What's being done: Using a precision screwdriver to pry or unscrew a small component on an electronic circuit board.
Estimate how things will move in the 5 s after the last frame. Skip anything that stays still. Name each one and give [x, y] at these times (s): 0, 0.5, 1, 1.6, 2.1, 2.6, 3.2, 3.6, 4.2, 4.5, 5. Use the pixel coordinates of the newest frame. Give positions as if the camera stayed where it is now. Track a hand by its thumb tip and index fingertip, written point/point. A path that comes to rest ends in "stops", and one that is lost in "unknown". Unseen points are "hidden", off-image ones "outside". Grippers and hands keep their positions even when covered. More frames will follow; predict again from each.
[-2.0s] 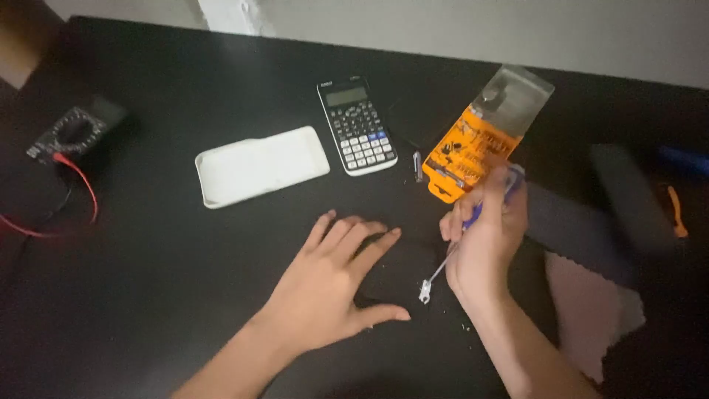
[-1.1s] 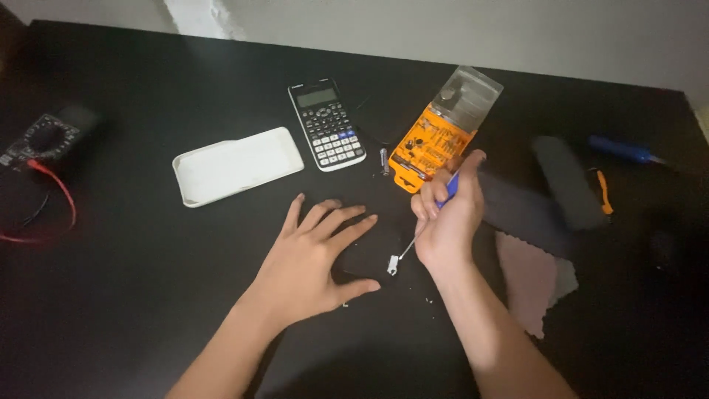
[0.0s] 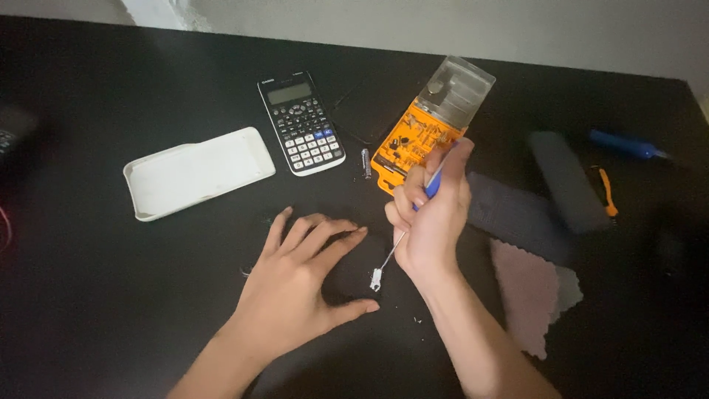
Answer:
right hand: [469, 142]/[432, 177] [469, 148]/[429, 200] [468, 147]/[429, 183] [469, 143]/[431, 187] [471, 145]/[431, 191] [469, 147]/[431, 193] [470, 145]/[434, 192] [474, 147]/[432, 186] [463, 149]/[425, 190] [460, 153]/[422, 189] [462, 146]/[429, 194]

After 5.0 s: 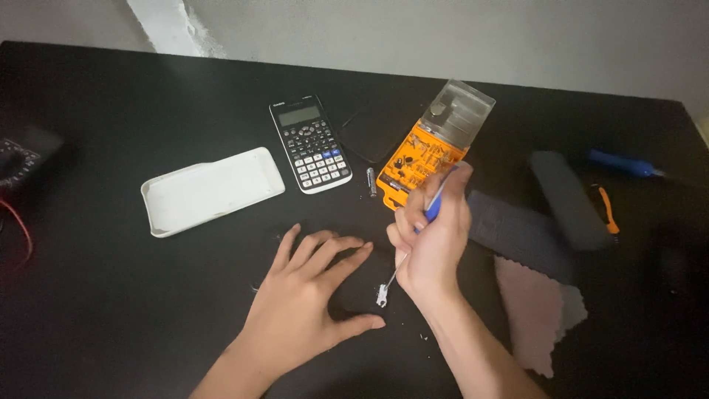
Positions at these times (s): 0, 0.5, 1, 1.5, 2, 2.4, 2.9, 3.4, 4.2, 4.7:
blue and white screwdriver: [424, 223] [424, 222] [424, 222] [420, 223] [423, 222] [428, 219] [431, 220] [430, 222] [428, 222] [583, 248]
black phone with white component: [327, 275] [327, 274] [328, 274] [327, 274] [328, 273] [327, 273] [327, 275] [326, 275] [326, 276] [346, 279]
left hand: [381, 323]/[369, 250] [381, 322]/[369, 251] [383, 321]/[371, 250] [383, 320]/[370, 250] [383, 319]/[370, 249] [383, 319]/[368, 249] [383, 321]/[369, 249] [384, 325]/[370, 251] [385, 328]/[370, 249] [358, 359]/[390, 292]
right hand: [463, 167]/[433, 212] [464, 169]/[429, 202] [465, 169]/[430, 199] [457, 171]/[426, 206] [464, 169]/[430, 201] [469, 164]/[435, 207] [472, 172]/[435, 199] [470, 173]/[436, 200] [467, 172]/[432, 206] [663, 180]/[631, 177]

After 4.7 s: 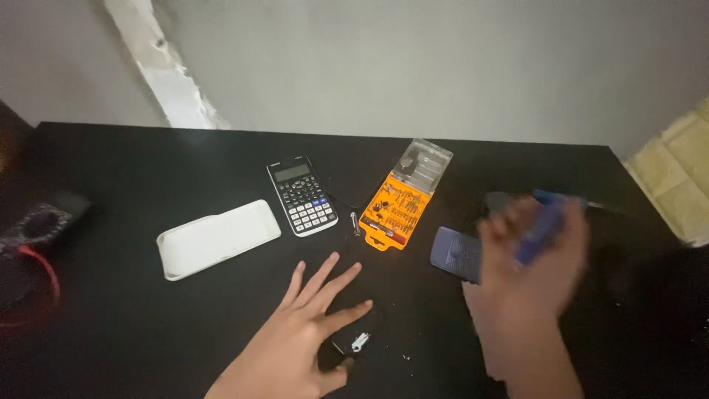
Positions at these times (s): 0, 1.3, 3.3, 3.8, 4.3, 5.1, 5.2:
blue and white screwdriver: [522, 259] outside [471, 382] [474, 383] [459, 390] outside outside
left hand: [349, 369]/[373, 308] outside/[402, 386] unknown
right hand: [567, 203]/[547, 202] [549, 379]/[511, 390] [471, 391]/[461, 377] [476, 390]/[467, 373] outside/[458, 376] outside/[409, 393] outside/[411, 395]

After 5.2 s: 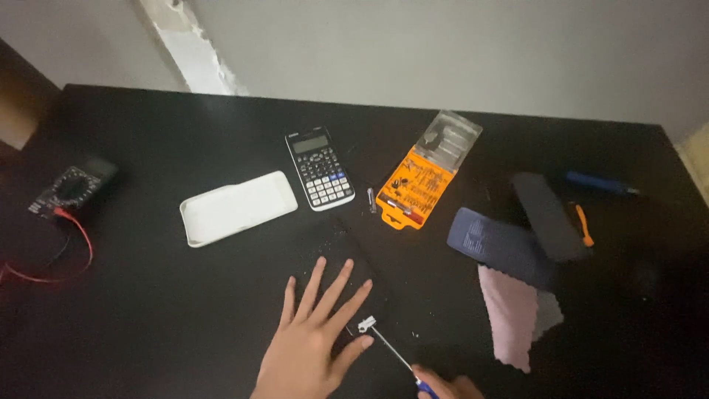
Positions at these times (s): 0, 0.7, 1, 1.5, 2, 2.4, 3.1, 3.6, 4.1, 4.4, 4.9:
right hand: [422, 398]/[411, 369] outside/[404, 372] outside/[397, 370] outside/[402, 373] [409, 398]/[403, 374] outside/[405, 373] outside/[407, 371] [412, 397]/[406, 374] [409, 398]/[401, 372] [414, 398]/[406, 367] [406, 398]/[398, 367]

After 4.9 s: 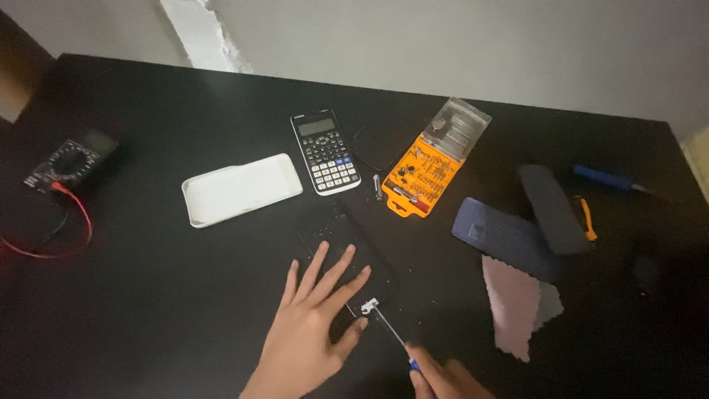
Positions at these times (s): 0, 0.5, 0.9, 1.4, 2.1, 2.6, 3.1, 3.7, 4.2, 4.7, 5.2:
black phone with white component: [346, 262] [346, 263] [344, 262] [341, 261] [340, 260] [339, 258] [339, 262] [335, 261] [329, 275] stops
left hand: [365, 323]/[370, 269] [364, 322]/[369, 273] [364, 321]/[368, 272] [363, 319]/[367, 271] [363, 321]/[365, 271] [364, 318]/[366, 271] [364, 321]/[367, 273] [367, 316]/[364, 270] [382, 324]/[378, 264] stops
right hand: [408, 383]/[400, 352] [409, 379]/[401, 344] [406, 377]/[397, 344] [407, 378]/[398, 344] [408, 374]/[400, 347] [407, 374]/[398, 342] [404, 377]/[397, 346] [403, 371]/[398, 337] [413, 370]/[408, 332] [414, 363]/[406, 332] [413, 367]/[409, 326]

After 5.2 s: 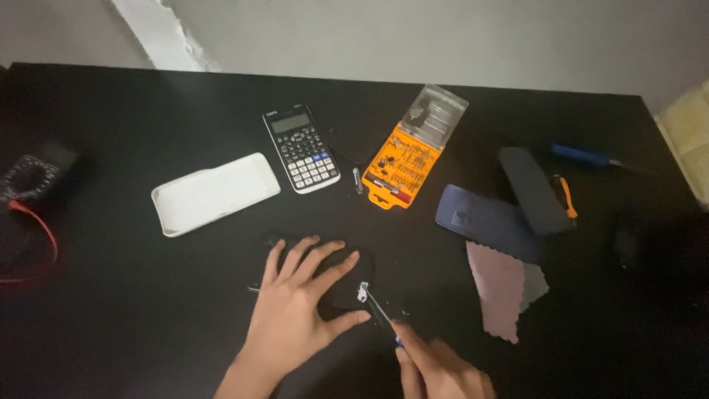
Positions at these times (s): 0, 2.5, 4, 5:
blue and white screwdriver: [400, 342] [435, 329] stops
black phone with white component: [314, 273] [313, 268] [307, 270] [292, 271]
pink cleaning cloth: [498, 286] [486, 290] [396, 309] outside
left hand: [368, 316]/[356, 257] [330, 398]/[333, 391] [346, 306]/[327, 260] [169, 369]/[175, 339]
right hand: [405, 359]/[398, 319] [496, 298]/[494, 273] [412, 303]/[389, 277] outside

